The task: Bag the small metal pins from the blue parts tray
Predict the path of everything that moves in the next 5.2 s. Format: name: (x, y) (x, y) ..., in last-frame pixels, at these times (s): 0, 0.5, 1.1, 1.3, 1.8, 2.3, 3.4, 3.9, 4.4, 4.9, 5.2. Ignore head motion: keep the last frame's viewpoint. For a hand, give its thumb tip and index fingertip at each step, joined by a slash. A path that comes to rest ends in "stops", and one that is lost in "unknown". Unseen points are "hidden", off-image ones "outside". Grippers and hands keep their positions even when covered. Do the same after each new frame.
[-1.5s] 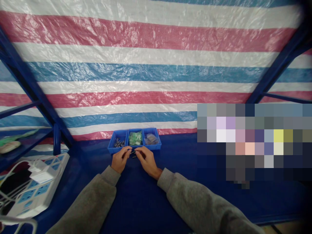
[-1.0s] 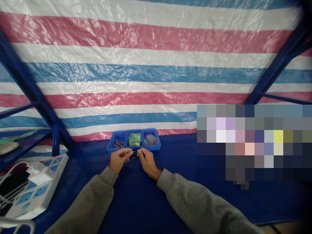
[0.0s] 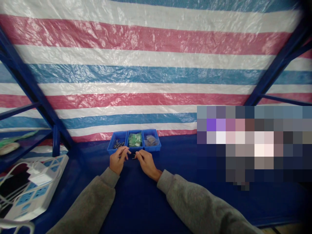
left hand: (127, 151)/(130, 148) (129, 152)/(131, 151) (131, 153)/(132, 150) (131, 153)/(132, 150) (131, 153)/(129, 162) (131, 154)/(132, 156) (127, 150)/(130, 152) (132, 153)/(133, 149) (132, 153)/(132, 149) (133, 154)/(131, 160) (134, 156)/(131, 162)

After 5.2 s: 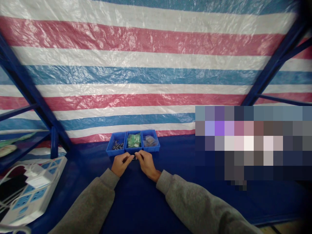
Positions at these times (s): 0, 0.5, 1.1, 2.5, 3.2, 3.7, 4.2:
left hand: (133, 157)/(130, 164) (130, 154)/(130, 161) (129, 154)/(127, 163) (128, 153)/(132, 151) (128, 153)/(131, 152) (129, 153)/(130, 152) (129, 153)/(130, 147)

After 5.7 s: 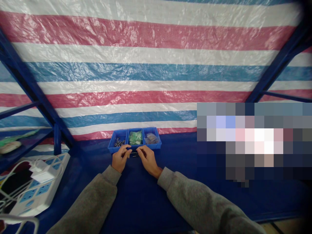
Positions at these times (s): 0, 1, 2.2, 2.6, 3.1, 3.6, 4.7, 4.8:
bunch of small metal pins: (127, 151) (128, 152) (127, 153) (119, 151) (121, 152) (128, 153) (126, 152) (125, 152)
left hand: (131, 151)/(131, 147) (132, 151)/(132, 149) (132, 152)/(134, 150) (125, 147)/(125, 145) (128, 148)/(128, 147) (133, 152)/(133, 152) (132, 151)/(132, 149) (131, 150)/(132, 149)
right hand: (139, 150)/(137, 152) (139, 151)/(140, 159) (137, 151)/(135, 156) (137, 154)/(137, 156) (137, 156)/(137, 157) (138, 151)/(137, 153) stops

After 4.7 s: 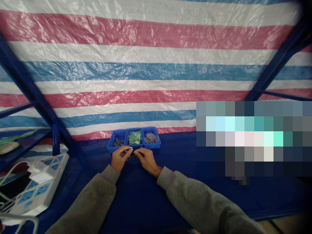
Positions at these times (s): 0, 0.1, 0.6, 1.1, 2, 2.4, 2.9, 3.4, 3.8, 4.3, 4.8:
left hand: (131, 151)/(132, 149) (130, 150)/(131, 148) (132, 152)/(132, 150) (132, 151)/(132, 150) (130, 149)/(130, 156) (127, 147)/(128, 146) (128, 150)/(130, 147) (134, 156)/(133, 156) (134, 155)/(135, 152) (130, 151)/(132, 153) (132, 153)/(130, 157)
right hand: (136, 152)/(134, 155) (137, 151)/(134, 153) (140, 149)/(137, 148) (136, 153)/(135, 154) (137, 151)/(136, 155) (137, 151)/(136, 158) (139, 153)/(138, 154) (140, 154)/(140, 155) (138, 153)/(139, 154) (137, 152)/(135, 152) (137, 152)/(137, 157)

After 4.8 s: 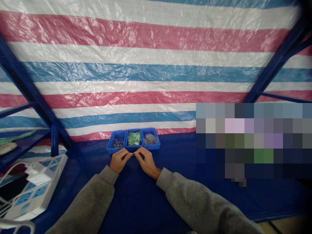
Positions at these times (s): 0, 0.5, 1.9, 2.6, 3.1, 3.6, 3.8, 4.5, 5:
left hand: (131, 154)/(130, 159) (129, 153)/(130, 158) (133, 155)/(133, 155) (130, 152)/(130, 147) (131, 153)/(131, 150) (131, 153)/(133, 153) (128, 152)/(132, 150) (130, 152)/(132, 150) (129, 151)/(132, 147)

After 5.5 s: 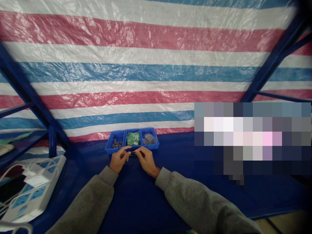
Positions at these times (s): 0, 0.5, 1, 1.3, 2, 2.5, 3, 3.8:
left hand: (130, 153)/(132, 148) (128, 151)/(130, 152) (130, 152)/(131, 150) (129, 151)/(129, 148) (131, 153)/(131, 151) (129, 151)/(127, 152) (128, 151)/(131, 148) (132, 153)/(131, 155)
right hand: (137, 151)/(136, 156) (135, 152)/(134, 159) (139, 150)/(135, 150) (134, 154)/(132, 156) (138, 150)/(136, 155) stops

